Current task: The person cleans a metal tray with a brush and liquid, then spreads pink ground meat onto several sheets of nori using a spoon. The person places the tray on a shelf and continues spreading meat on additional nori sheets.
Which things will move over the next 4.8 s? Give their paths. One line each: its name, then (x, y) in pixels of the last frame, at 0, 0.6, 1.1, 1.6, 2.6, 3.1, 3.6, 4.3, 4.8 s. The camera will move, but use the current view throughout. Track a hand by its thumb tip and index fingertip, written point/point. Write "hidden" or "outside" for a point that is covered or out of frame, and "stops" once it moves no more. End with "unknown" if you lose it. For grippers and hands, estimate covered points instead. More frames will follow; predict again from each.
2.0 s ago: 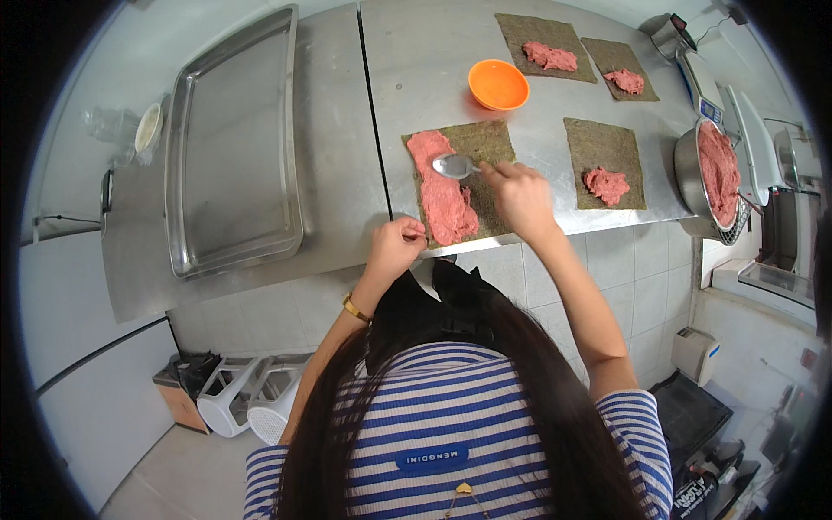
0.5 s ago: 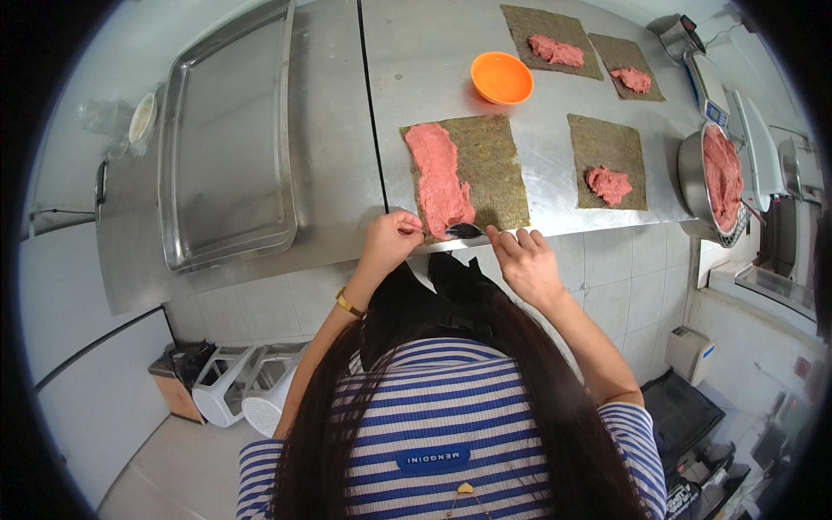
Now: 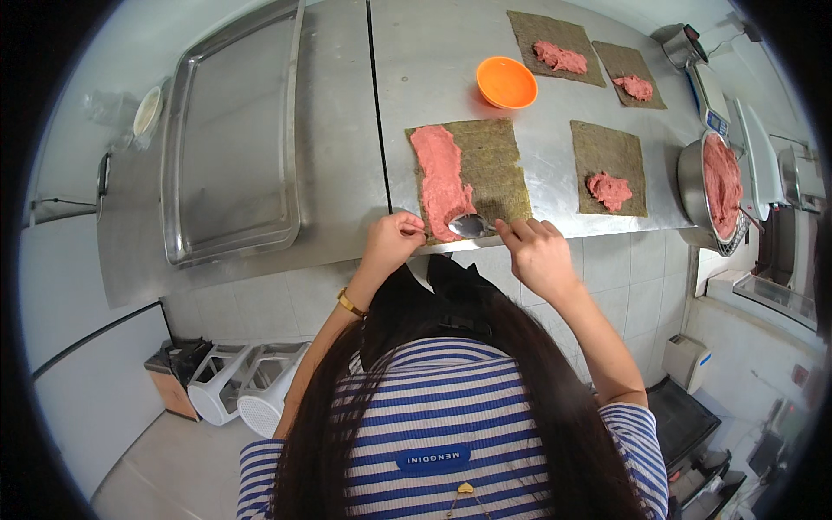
metal spoon: (478, 226) (455, 200) (444, 137) (457, 181) (480, 156) (466, 238) (454, 239) (453, 225) (477, 231)
left hand: (420, 236)/(419, 227) (419, 236)/(418, 227) (419, 236)/(417, 228) (406, 190)/(405, 172) (407, 189)/(409, 175) (413, 233)/(418, 220) stops
right hand: (515, 247)/(503, 225) (491, 215)/(482, 198) (477, 145)/(470, 133) (490, 191)/(484, 176) (525, 178)/(511, 158) (498, 267)/(485, 246) (489, 261)/(474, 245) (483, 235)/(484, 227) (505, 240)/(506, 233)

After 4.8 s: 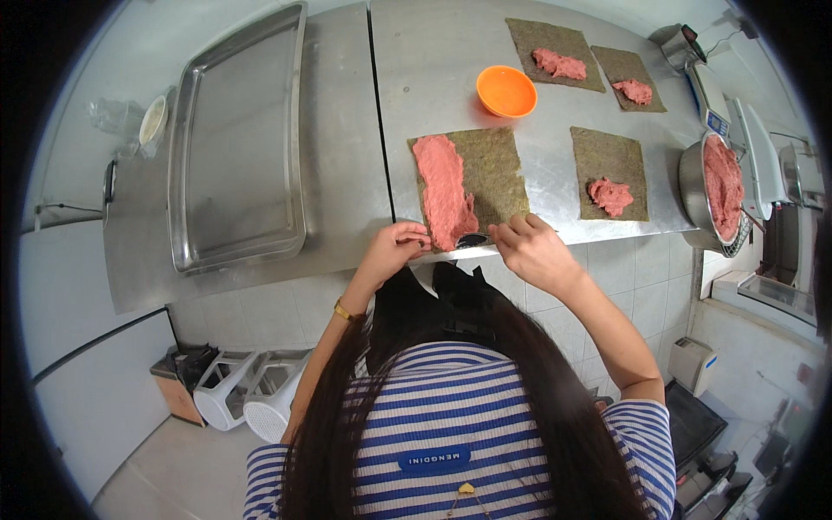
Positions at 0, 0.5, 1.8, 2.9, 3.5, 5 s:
metal spoon: (480, 239) (464, 242) (454, 190) (440, 143) (451, 126) (454, 145)
left hand: (419, 243)/(426, 230) (420, 244)/(426, 231) (424, 249)/(424, 234) (403, 175)/(400, 161) (404, 149)/(400, 148) (403, 148)/(396, 148)
right hand: (507, 248)/(508, 240) (493, 252)/(486, 236) (485, 194)/(476, 181) (469, 150)/(473, 148) (481, 113)/(483, 115) (486, 148)/(485, 143)

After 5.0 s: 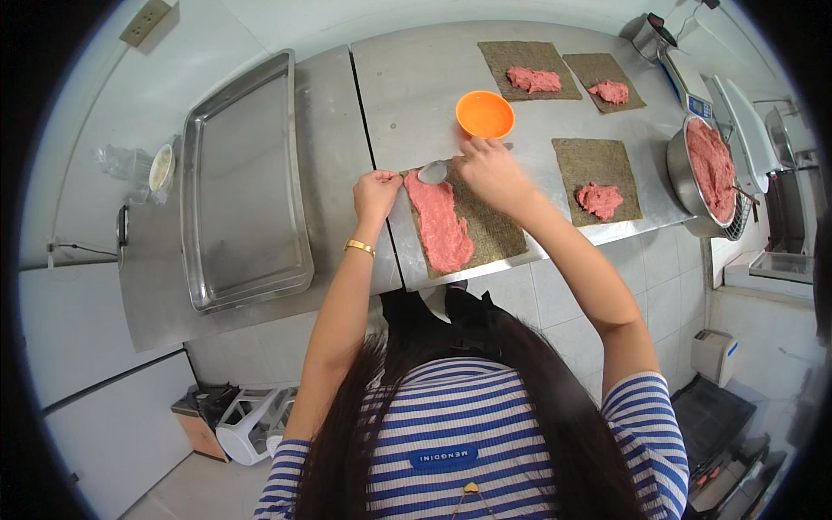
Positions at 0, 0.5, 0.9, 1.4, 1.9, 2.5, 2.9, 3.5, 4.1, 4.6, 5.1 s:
metal spoon: (442, 169) (440, 158) (454, 155) (493, 222) (482, 246) (472, 252) (484, 251) (473, 254) (465, 266) (481, 254) (465, 253)
left hand: (398, 177)/(392, 177) (399, 173)/(395, 173) (398, 174)/(394, 174) (454, 251)/(457, 241) (490, 295)/(489, 283) (494, 293)/(499, 272) (496, 293)/(495, 270) (498, 294)/(499, 266) (500, 289)/(504, 258) (496, 296)/(493, 274) (496, 296)/(493, 275)
right hand: (472, 168)/(471, 163) (462, 156)/(465, 154) (484, 154)/(483, 152) (523, 235)/(511, 228) (518, 264)/(508, 249) (499, 268)/(495, 251) (510, 271)/(508, 256) (500, 275)/(498, 264) (488, 280)/(489, 269) (507, 265)/(501, 251) (492, 254)/(488, 245)

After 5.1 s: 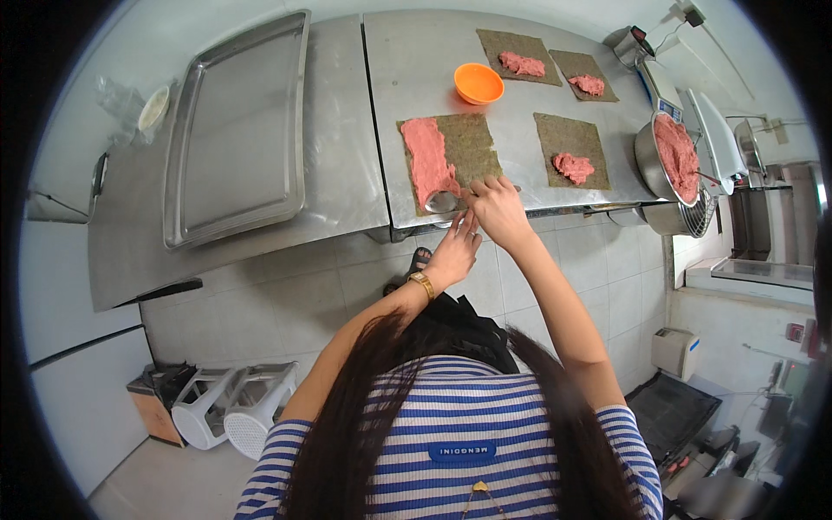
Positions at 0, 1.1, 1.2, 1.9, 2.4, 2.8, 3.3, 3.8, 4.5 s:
metal spoon: (451, 201) (463, 194) (462, 191) (457, 115) (487, 166) (491, 167) (487, 167) (470, 183) (430, 190)
left hand: (473, 257)/(471, 235) (476, 261)/(475, 230) (476, 262)/(475, 233) (467, 261)/(465, 250) (368, 229)/(365, 218) (360, 221)/(359, 208) (380, 192)/(382, 182) (394, 180)/(397, 176) (404, 186)/(408, 180)
right hand: (477, 204)/(474, 196) (474, 208)/(475, 211) (474, 206)/(475, 207) (475, 135)/(471, 125) (494, 196)/(486, 177) (502, 193)/(495, 179) (500, 194)/(492, 188) (490, 209)/(483, 194) (462, 226)/(452, 195)

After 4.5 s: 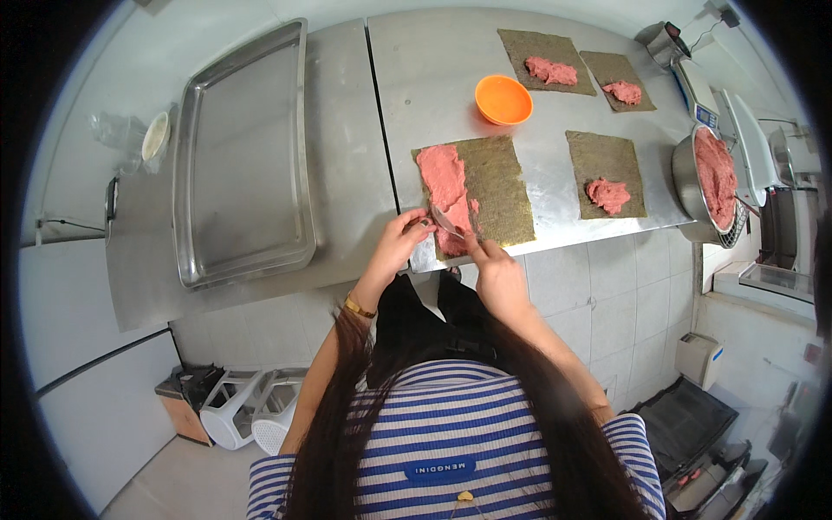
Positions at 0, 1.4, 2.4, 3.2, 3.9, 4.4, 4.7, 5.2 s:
metal spoon: (451, 227) (468, 188) (475, 204) (453, 162) (476, 198) (469, 197) (464, 189) (488, 174)
left hand: (423, 222)/(428, 211) (413, 204)/(410, 183) (418, 207)/(411, 186) (421, 208)/(413, 183) (416, 207)/(412, 185) stops
right hand: (486, 266)/(475, 233) (514, 195)/(493, 180) (493, 235)/(486, 221) (469, 200)/(472, 173) (489, 226)/(488, 200) (481, 244)/(485, 215) (481, 235)/(478, 206) (524, 202)/(511, 184)

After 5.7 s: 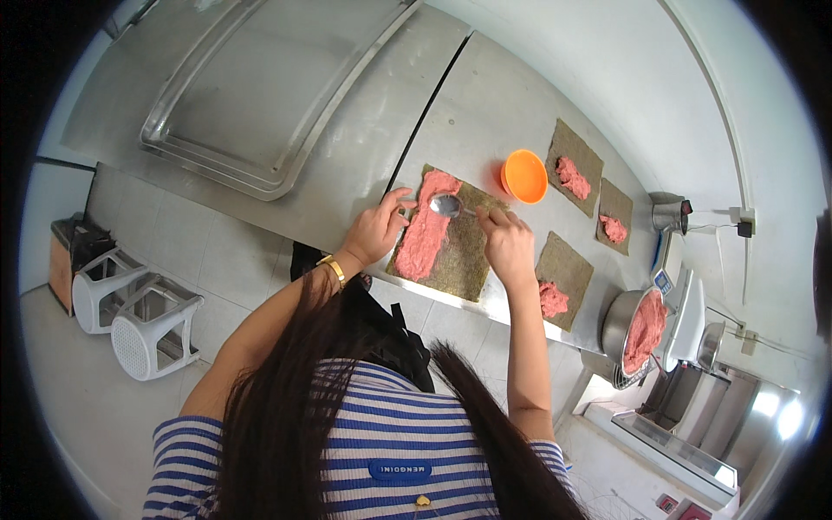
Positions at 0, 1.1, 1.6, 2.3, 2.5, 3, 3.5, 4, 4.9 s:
metal spoon: (456, 208) (467, 187) (476, 174) (469, 197) (448, 206) (451, 211) (465, 186) (461, 167) (469, 161)
right hand: (493, 229)/(481, 212) (504, 201)/(495, 186) (506, 192)/(500, 187) (487, 222)/(488, 224) (471, 234)/(470, 228) (483, 226)/(480, 222) (499, 197)/(496, 196) (488, 177)/(487, 177) (495, 171)/(496, 171)

